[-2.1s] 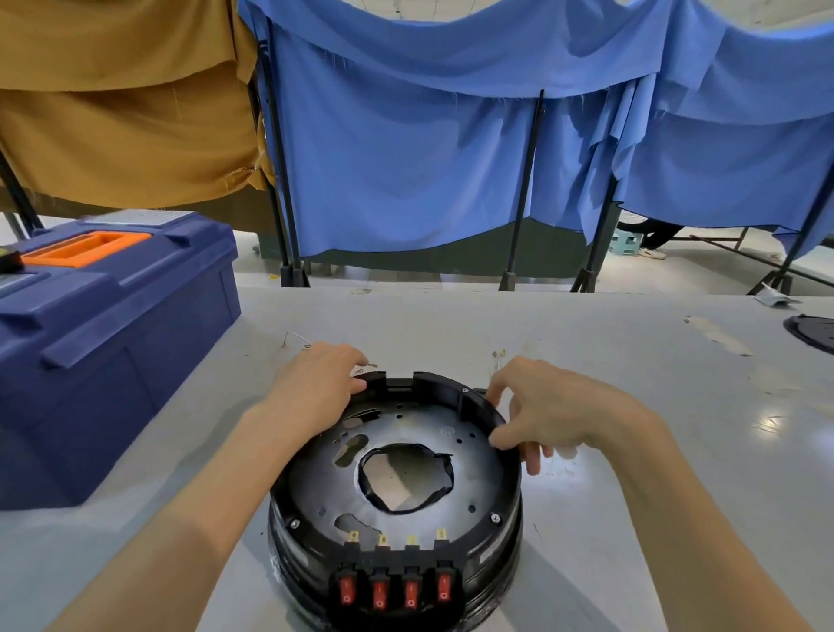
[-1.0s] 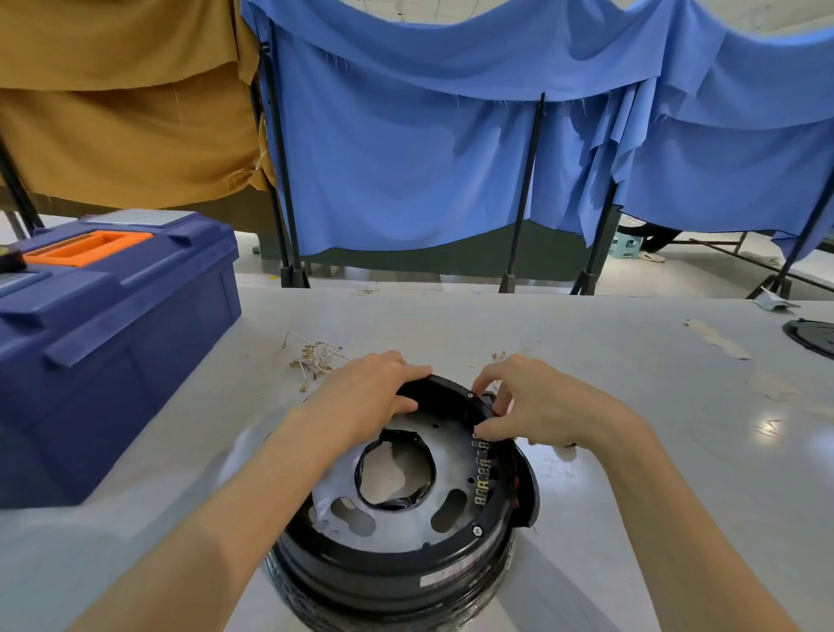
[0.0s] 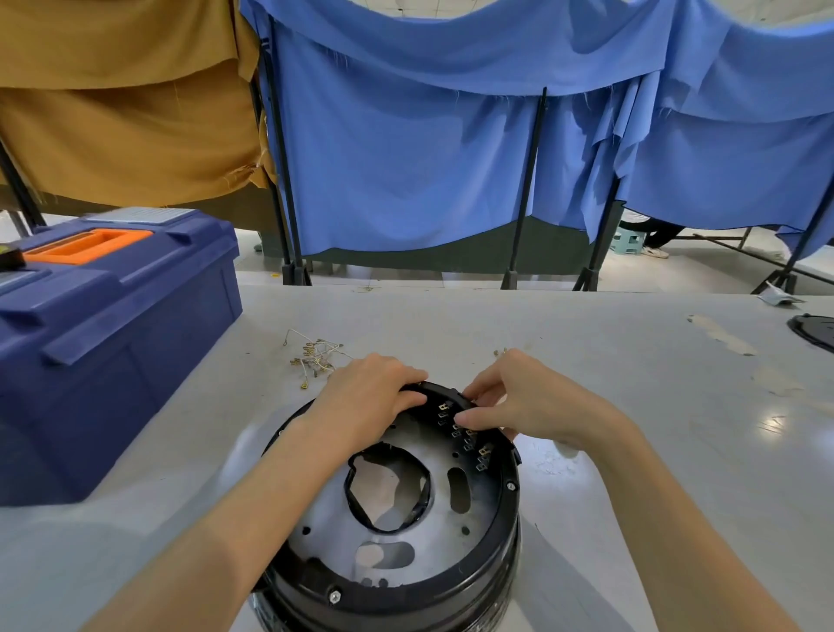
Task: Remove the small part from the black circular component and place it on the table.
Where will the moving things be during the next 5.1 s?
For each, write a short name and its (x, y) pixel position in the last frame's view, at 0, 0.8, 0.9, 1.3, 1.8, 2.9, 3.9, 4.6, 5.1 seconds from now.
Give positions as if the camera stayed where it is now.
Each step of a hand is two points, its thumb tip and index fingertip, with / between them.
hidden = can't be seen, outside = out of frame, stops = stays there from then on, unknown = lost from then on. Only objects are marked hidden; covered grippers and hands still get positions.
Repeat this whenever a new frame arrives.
red and black rocker switch: (444, 412) hidden hidden hidden hidden hidden (506, 431) hidden hidden
left hand: (424, 389)/(425, 372) (454, 402)/(431, 414) (456, 400)/(433, 410) (447, 411)/(431, 425) (448, 408)/(436, 429) (444, 412)/(439, 439) (450, 405)/(435, 408) (465, 436)/(459, 436) (467, 423)/(460, 428)
right hand: (455, 415)/(459, 412) (460, 382)/(441, 398) (462, 383)/(444, 400) (455, 385)/(448, 401) (447, 386)/(447, 405) (450, 383)/(448, 403) (498, 408)/(514, 429) (456, 403)/(456, 413) (462, 405)/(460, 422)

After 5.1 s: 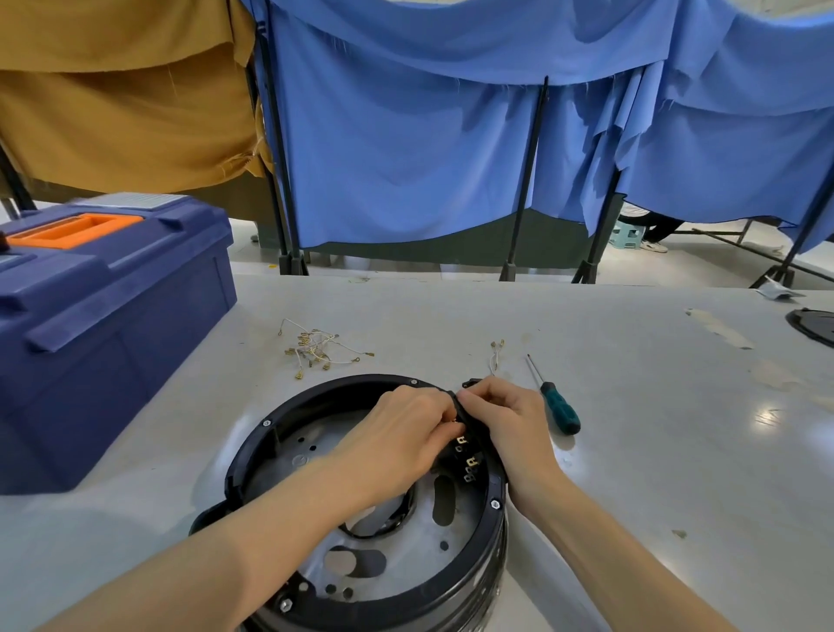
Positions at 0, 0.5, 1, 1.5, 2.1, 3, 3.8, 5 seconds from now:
black circular cooker housing: (366, 506) (366, 507) (365, 507) (366, 504) (365, 503) (362, 501) (344, 482) (343, 485)
red and black rocker switch: (456, 422) (458, 425) (471, 421) (484, 417) (501, 417) hidden hidden hidden
red and black rocker switch: (461, 446) (461, 446) (461, 446) (461, 446) (461, 446) (461, 446) (437, 427) (447, 427)
left hand: (463, 414)/(456, 419) (452, 424)/(439, 435) (449, 425)/(444, 438) (452, 432)/(455, 440) (456, 445)/(454, 444) (444, 503)/(444, 431) (448, 428)/(448, 431) (449, 426)/(449, 431)
right hand: (458, 396)/(456, 414) (460, 395)/(460, 416) (461, 396)/(462, 416) (489, 427)/(476, 415) (503, 401)/(506, 404) (432, 395)/(431, 390) (461, 402)/(452, 401) (468, 399)/(446, 400)

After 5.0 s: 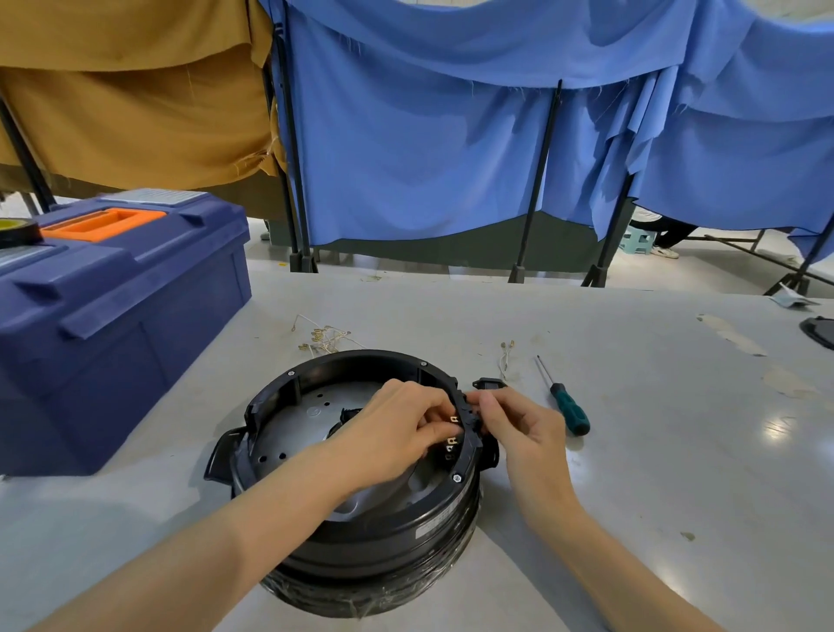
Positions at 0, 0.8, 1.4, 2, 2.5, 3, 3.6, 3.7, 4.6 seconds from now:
red and black rocker switch: (461, 418) (461, 421) (470, 411) (545, 408) (535, 416) stops
left hand: (460, 422)/(459, 426) (451, 426)/(434, 439) (449, 419)/(451, 428) (448, 419)/(455, 427) (443, 424)/(453, 429) (455, 456)/(453, 447) (451, 440)/(447, 448) (453, 439)/(450, 446) (448, 439)/(442, 447)
right hand: (479, 395)/(458, 395) (472, 408)/(458, 409) (471, 414)/(468, 405) (540, 393)/(543, 404) (548, 402)/(538, 410) (446, 396)/(445, 392) (452, 406)/(447, 398) stops

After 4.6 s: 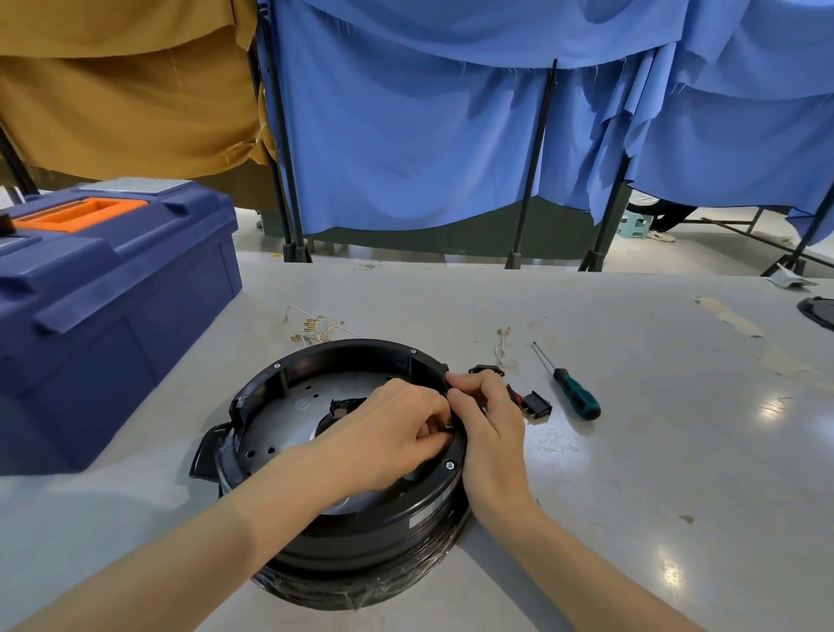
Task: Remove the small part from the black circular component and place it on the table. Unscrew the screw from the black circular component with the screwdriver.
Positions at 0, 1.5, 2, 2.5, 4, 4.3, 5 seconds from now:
black circular cooker housing: (344, 466) (346, 463) (346, 462) (350, 465) (369, 385) (404, 347) (426, 310)
red and black rocker switch: hidden (555, 371) (543, 392) hidden hidden hidden hidden
left hand: (444, 428)/(438, 437) (445, 420)/(446, 433) (450, 422)/(448, 435) (417, 381)/(426, 386) (485, 320)/(438, 351) (460, 210)/(434, 261) (358, 202)/(368, 238)
right hand: (451, 394)/(442, 387) (546, 366)/(558, 358) (526, 382)/(529, 382) (449, 459)/(425, 413) (498, 367)/(481, 370) (471, 371)/(473, 356) (500, 367)/(487, 364)

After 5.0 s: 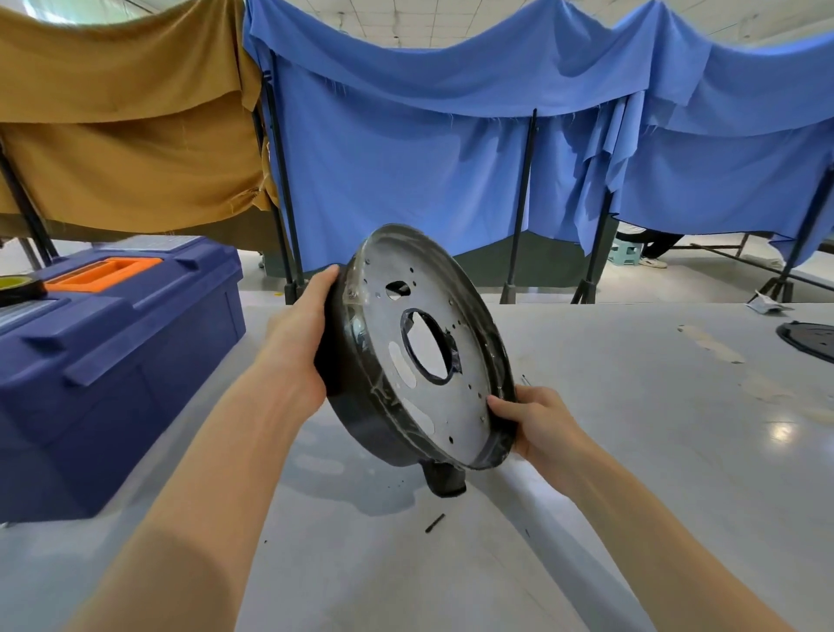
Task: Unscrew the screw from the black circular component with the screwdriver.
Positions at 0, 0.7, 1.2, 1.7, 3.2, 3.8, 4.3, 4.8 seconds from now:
black circular cooker housing: (414, 352) (417, 426) (405, 512) (415, 512) (434, 517) (433, 514) (431, 514) (424, 521)
teal-handled screwdriver: (511, 396) (511, 396) hidden hidden (444, 353) (415, 356) (413, 356) (402, 360)
left hand: (351, 262)/(360, 291) (359, 336)/(335, 333) (368, 397)/(362, 403) (362, 385)/(364, 393) (375, 413)/(383, 407) (380, 409)/(394, 409) (379, 411)/(392, 405) (381, 412)/(393, 402)
right hand: (487, 402)/(475, 399) (525, 401)/(527, 411) (495, 438)/(494, 451) (487, 380)/(508, 430) (465, 331)/(468, 324) (441, 346)/(434, 331) (441, 346)/(433, 330) (436, 353)/(419, 333)

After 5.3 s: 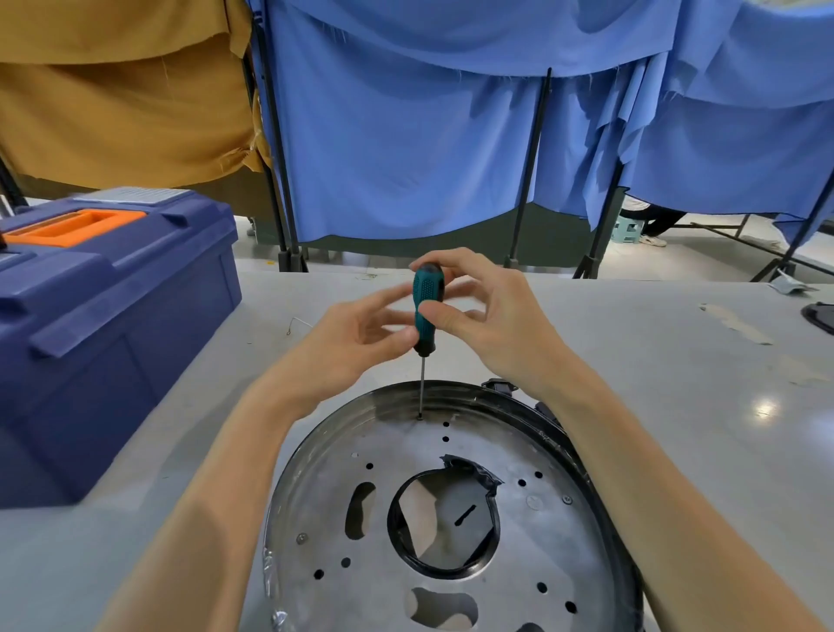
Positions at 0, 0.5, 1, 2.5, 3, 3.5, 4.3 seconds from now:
left hand: (418, 332)/(428, 288) (448, 332)/(425, 321) (437, 332)/(439, 317) (439, 344)/(433, 328) (437, 342)/(443, 328) (429, 345)/(443, 332) (438, 350)/(434, 330)
right hand: (420, 304)/(415, 264) (406, 296)/(407, 252) (412, 294)/(413, 252) (414, 295)/(409, 259) (420, 293)/(416, 241) (432, 288)/(419, 253) (418, 293)/(411, 257)

